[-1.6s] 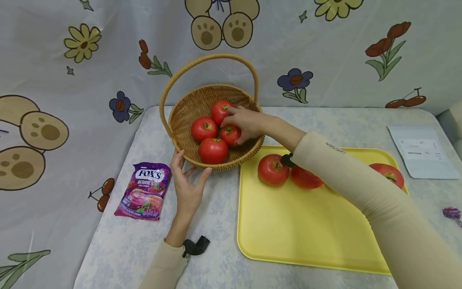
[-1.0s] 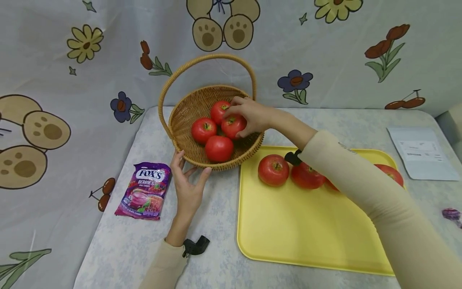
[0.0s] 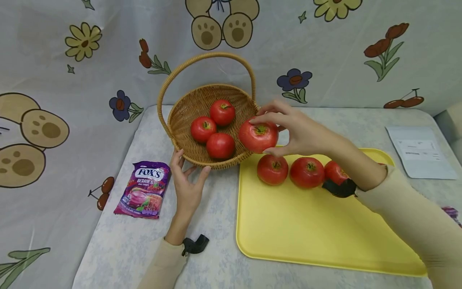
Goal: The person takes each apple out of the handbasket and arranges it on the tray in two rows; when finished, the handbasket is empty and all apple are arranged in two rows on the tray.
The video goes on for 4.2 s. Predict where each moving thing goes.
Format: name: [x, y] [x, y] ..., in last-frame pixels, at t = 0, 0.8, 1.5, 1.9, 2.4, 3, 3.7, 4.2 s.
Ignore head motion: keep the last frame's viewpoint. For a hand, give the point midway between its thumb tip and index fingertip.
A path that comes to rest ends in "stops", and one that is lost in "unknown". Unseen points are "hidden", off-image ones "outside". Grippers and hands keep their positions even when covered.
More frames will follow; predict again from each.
red apple: [258, 136] [283, 200] [277, 209] stops
right hand: [262, 140] [289, 207] [282, 215] [278, 217] [280, 218] [271, 175] [229, 134] [218, 131]

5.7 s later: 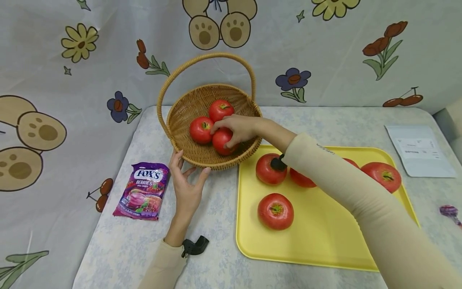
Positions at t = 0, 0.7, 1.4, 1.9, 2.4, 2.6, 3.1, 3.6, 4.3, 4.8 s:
red apple: [225, 141] [223, 137] [233, 130] [266, 144] [309, 169] [317, 184] [316, 208] [315, 208] [315, 212] [313, 213]
right hand: [221, 141] [220, 139] [232, 135] [268, 151] [312, 179] [320, 195] [318, 221] [317, 222] [318, 228] [313, 228]

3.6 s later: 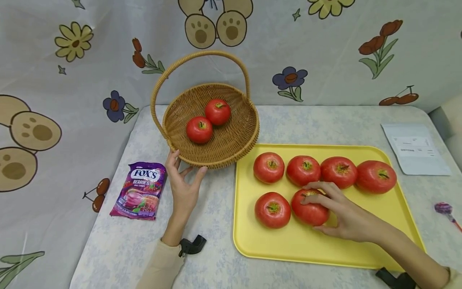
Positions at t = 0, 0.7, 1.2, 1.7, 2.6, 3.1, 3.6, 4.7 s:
right hand: [313, 221] [315, 226] [309, 227] [311, 225] [249, 157] [225, 133] [205, 126] [194, 126]

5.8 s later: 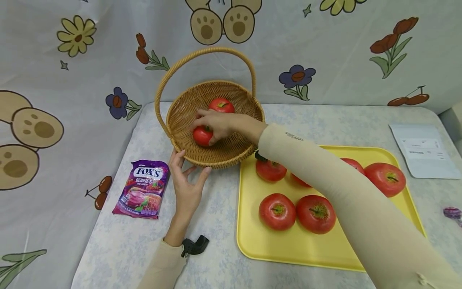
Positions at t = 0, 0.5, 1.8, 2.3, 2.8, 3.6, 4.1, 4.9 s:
red apple: [205, 134] [204, 131] [285, 128] [323, 153] [348, 181] [361, 212] [360, 216] [361, 216]
right hand: [201, 139] [201, 135] [288, 135] [327, 162] [352, 191] [360, 224] [355, 226] [357, 221]

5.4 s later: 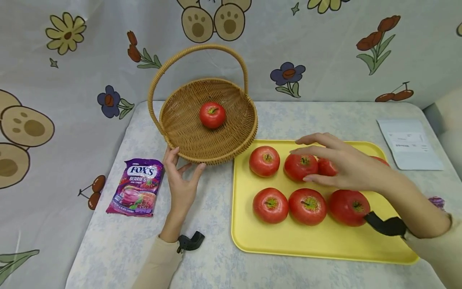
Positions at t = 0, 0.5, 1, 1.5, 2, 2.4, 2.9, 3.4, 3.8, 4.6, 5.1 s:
red apple: [212, 115] [212, 115] [212, 115] [211, 116] [211, 121] [213, 123] [215, 118] [229, 111] [273, 119] [328, 160] [370, 183]
right hand: [305, 171] [246, 135] [218, 117] [209, 117] [210, 124] [212, 127] [214, 120] [229, 116] [278, 126] [335, 169] [378, 194]

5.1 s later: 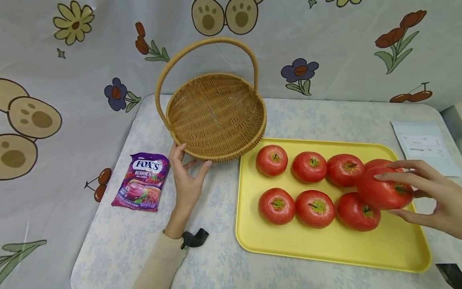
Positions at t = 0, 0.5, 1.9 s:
red apple: [385, 189] [411, 210] [401, 216]
right hand: [392, 200] [416, 219] [400, 223]

